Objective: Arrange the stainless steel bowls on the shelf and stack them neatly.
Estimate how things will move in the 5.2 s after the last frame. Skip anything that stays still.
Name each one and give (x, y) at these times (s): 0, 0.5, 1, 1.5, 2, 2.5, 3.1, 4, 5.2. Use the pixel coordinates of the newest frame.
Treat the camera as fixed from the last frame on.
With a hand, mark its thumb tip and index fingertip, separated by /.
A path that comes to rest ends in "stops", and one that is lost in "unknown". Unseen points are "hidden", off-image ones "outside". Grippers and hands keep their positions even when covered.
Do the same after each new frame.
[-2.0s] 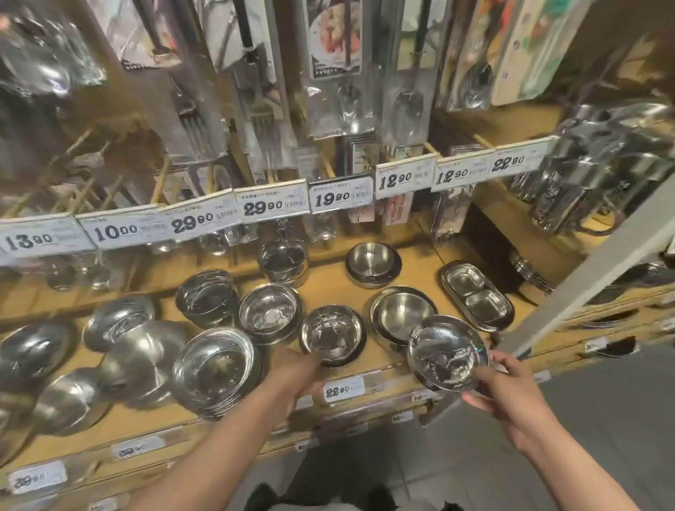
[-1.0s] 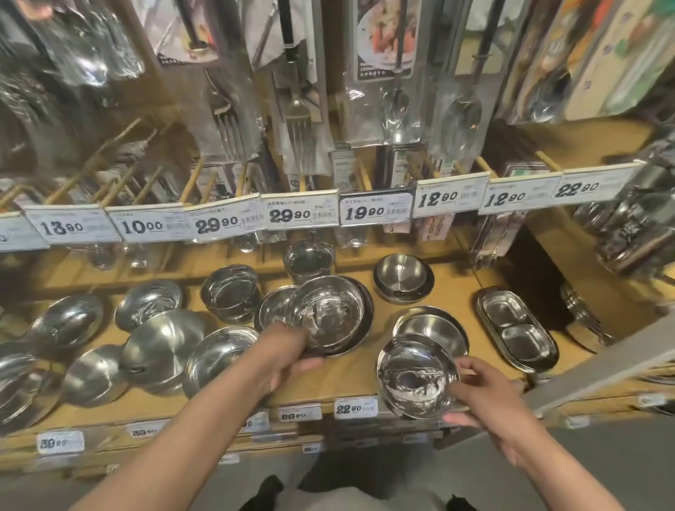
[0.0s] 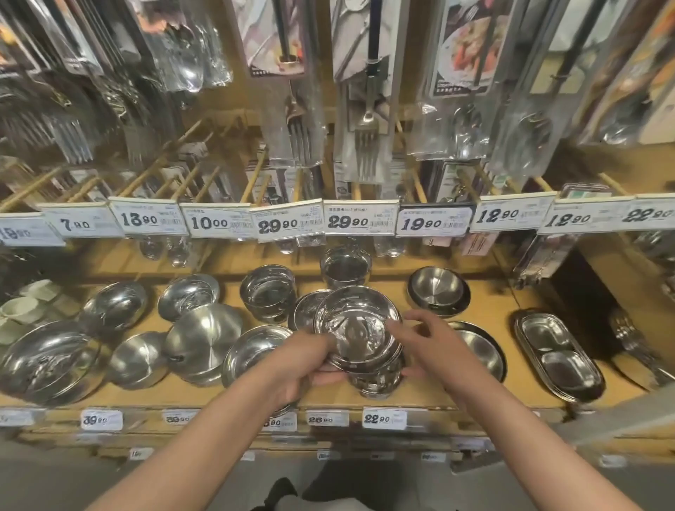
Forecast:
small shiny steel bowl: (356, 326) (379, 313) (377, 344) (375, 354) stops
wide-rimmed shiny steel bowl: (358, 334) (364, 321) (252, 311) (252, 347) (257, 358) (265, 355) (266, 356) (277, 337) (287, 335)
stack of wide-rimmed steel bowls: (259, 362) (259, 362) (259, 362) (259, 362) (259, 362) (245, 395) (247, 386) (266, 368) (282, 367)
left hand: (346, 349)/(339, 341) (337, 289)/(353, 312) (223, 325)/(239, 319) (221, 366)/(231, 362) (234, 375)/(229, 366) (239, 365)/(229, 358) (227, 356)/(242, 338) (248, 351)/(250, 339) (258, 345)/(262, 323)
right hand: (388, 320)/(395, 312) (404, 329)/(393, 319) (398, 354)/(397, 340) (397, 353)/(401, 344) (278, 358)/(297, 334) (289, 374)/(310, 337) (298, 357)/(291, 354) (305, 336)/(301, 327) (316, 347)/(316, 329)

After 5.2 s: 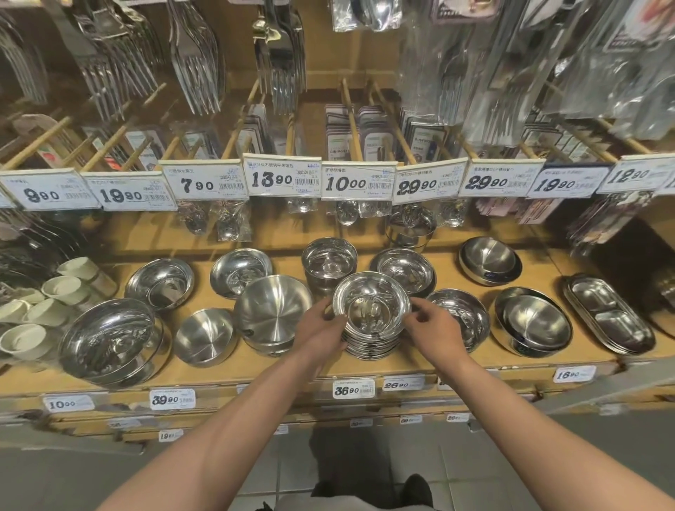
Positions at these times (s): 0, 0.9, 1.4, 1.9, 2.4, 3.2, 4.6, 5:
small brushed steel bowl: (537, 320) (537, 320) (537, 320) (537, 320) (537, 320) (534, 319) (478, 285) (335, 305)
left hand: (345, 315)/(344, 294) (338, 310)/(338, 313) (342, 315)/(335, 306) (300, 321)/(308, 330) (396, 312)/(398, 328) (449, 344)/(423, 331) (307, 363)/(314, 359) (244, 332)/(238, 324)
right hand: (406, 314)/(400, 297) (400, 325)/(404, 318) (397, 321)/(403, 319) (453, 333)/(450, 323) (530, 360)/(523, 359) (546, 329)/(547, 324) (493, 304)/(486, 286) (344, 330)/(345, 315)

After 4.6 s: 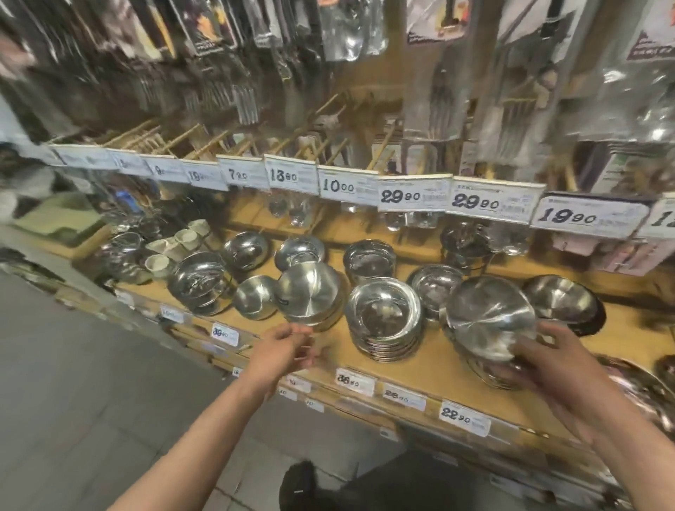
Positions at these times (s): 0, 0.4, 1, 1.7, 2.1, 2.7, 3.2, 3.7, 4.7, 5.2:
small brushed steel bowl: (490, 317) (350, 298) (313, 288) (270, 286) (268, 290) (269, 295) (266, 295) (265, 295) (265, 304) (265, 304)
left hand: (305, 336)/(312, 335) (276, 298)/(277, 292) (291, 303)/(277, 292) (235, 300)/(245, 304) (244, 317)/(241, 323) (238, 307)/(240, 311) (233, 297)/(244, 293) (233, 297)/(245, 297) (212, 260)/(221, 264) (229, 224)/(234, 224)
right hand: (500, 341)/(504, 322) (337, 317)/(347, 306) (296, 303)/(309, 289) (257, 290)/(269, 286) (266, 290)/(271, 286) (274, 281)/(275, 277) (258, 299)/(269, 288) (258, 304)/(262, 298) (304, 300)/(304, 288) (300, 272)/(294, 265)

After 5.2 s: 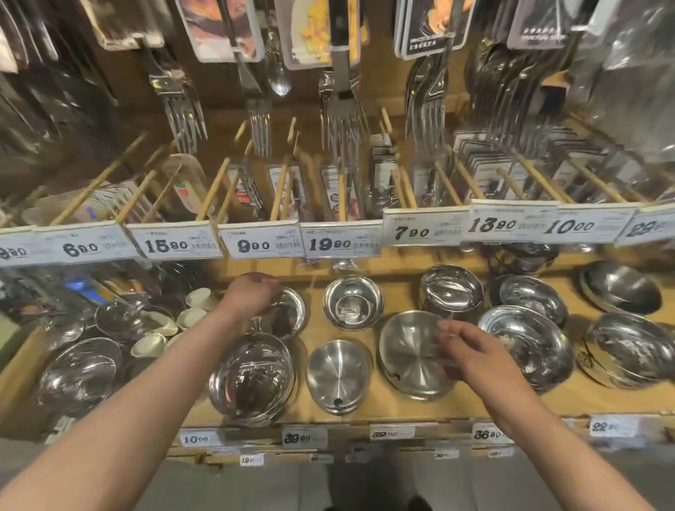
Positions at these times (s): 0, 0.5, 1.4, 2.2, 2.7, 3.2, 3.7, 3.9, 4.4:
wide-rimmed shiny steel bowl: (278, 313) (279, 312) (276, 294) (341, 318) (416, 328) (462, 332) (439, 346) (452, 342) (516, 319)
wide-rimmed shiny steel bowl: (352, 301) (352, 302) (361, 300) (524, 351) (597, 366) (611, 339) (546, 343) (536, 341) (553, 357)
left hand: (277, 291)/(278, 288) (256, 314)/(245, 304) (253, 288)/(250, 296) (298, 324)/(308, 325) (369, 327)/(375, 344) (434, 348)/(435, 347) (416, 372)/(413, 371) (427, 355)/(429, 357) (480, 321)/(488, 320)
right hand: (443, 335)/(431, 327) (368, 288)/(378, 285) (388, 307)/(381, 304) (566, 379)/(563, 357) (644, 389)/(635, 372) (633, 334)/(631, 321) (555, 327)/(549, 322) (550, 323)/(544, 318) (575, 291)/(567, 306)

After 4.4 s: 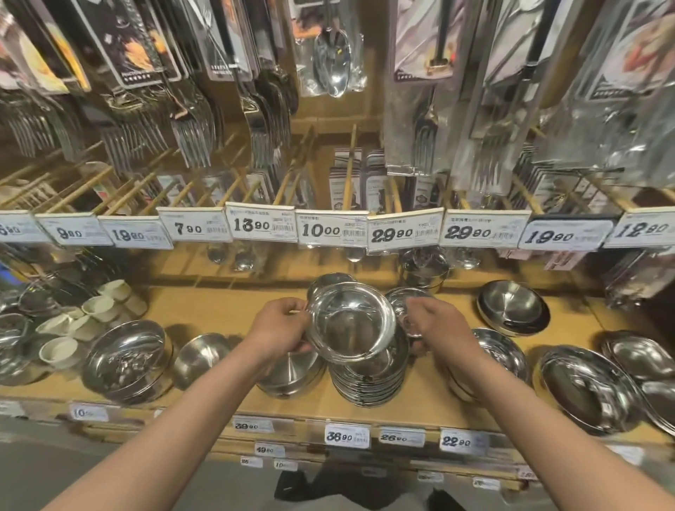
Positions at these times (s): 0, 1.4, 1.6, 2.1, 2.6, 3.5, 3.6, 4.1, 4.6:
wide-rimmed shiny steel bowl: (350, 321) (367, 340) stops
straight-sided shiny steel bowl: (424, 268) (424, 268) (424, 268) (424, 268) (424, 268) (424, 268) (420, 261) (453, 263) (470, 278)
brushed steel bowl with sticker: hidden hidden hidden hidden hidden hidden (424, 283) (457, 287) (477, 302)
left hand: (308, 319)/(316, 319) (326, 332)/(336, 318) (329, 333)/(338, 326) (327, 309)/(333, 302) (379, 282)/(387, 278) (363, 319)/(372, 314) (361, 324)/(371, 318) (387, 305)/(396, 296) (440, 299)/(447, 294)
right hand: (406, 299)/(400, 313) (395, 351)/(405, 347) (396, 350)/(408, 344) (434, 333)/(437, 325) (531, 318)/(529, 307) (433, 284)/(427, 282) (433, 280)/(425, 277) (460, 280)/(457, 280) (500, 293)/(492, 289)

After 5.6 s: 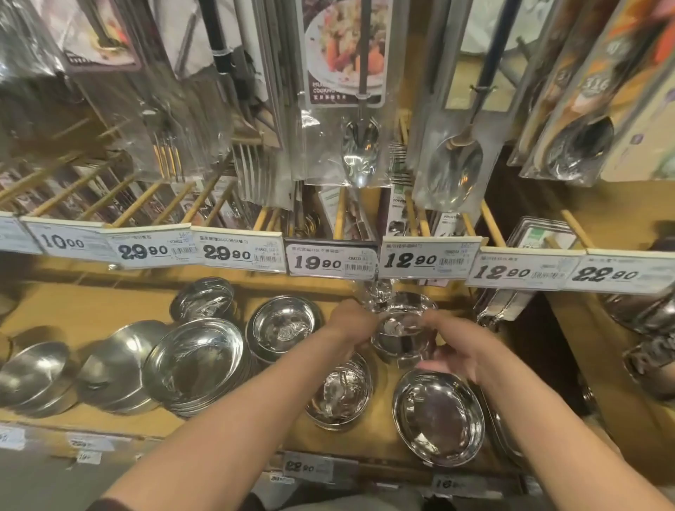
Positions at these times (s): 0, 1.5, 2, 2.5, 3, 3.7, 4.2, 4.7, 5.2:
straight-sided shiny steel bowl: (402, 321) outside outside outside outside outside outside outside outside
brushed steel bowl with sticker: (403, 346) (231, 362) (139, 344) (38, 359) (24, 366) (33, 364) (34, 359) (32, 364) (37, 364)
left hand: (376, 326)/(373, 325) outside outside outside outside outside outside outside outside
right hand: (411, 328)/(410, 331) (242, 389)/(244, 360) (153, 358)/(159, 336) (47, 371)/(71, 348) (31, 372)/(49, 369) (47, 345)/(55, 342) (41, 372)/(55, 369) (35, 379)/(50, 379) (35, 380)/(54, 388)

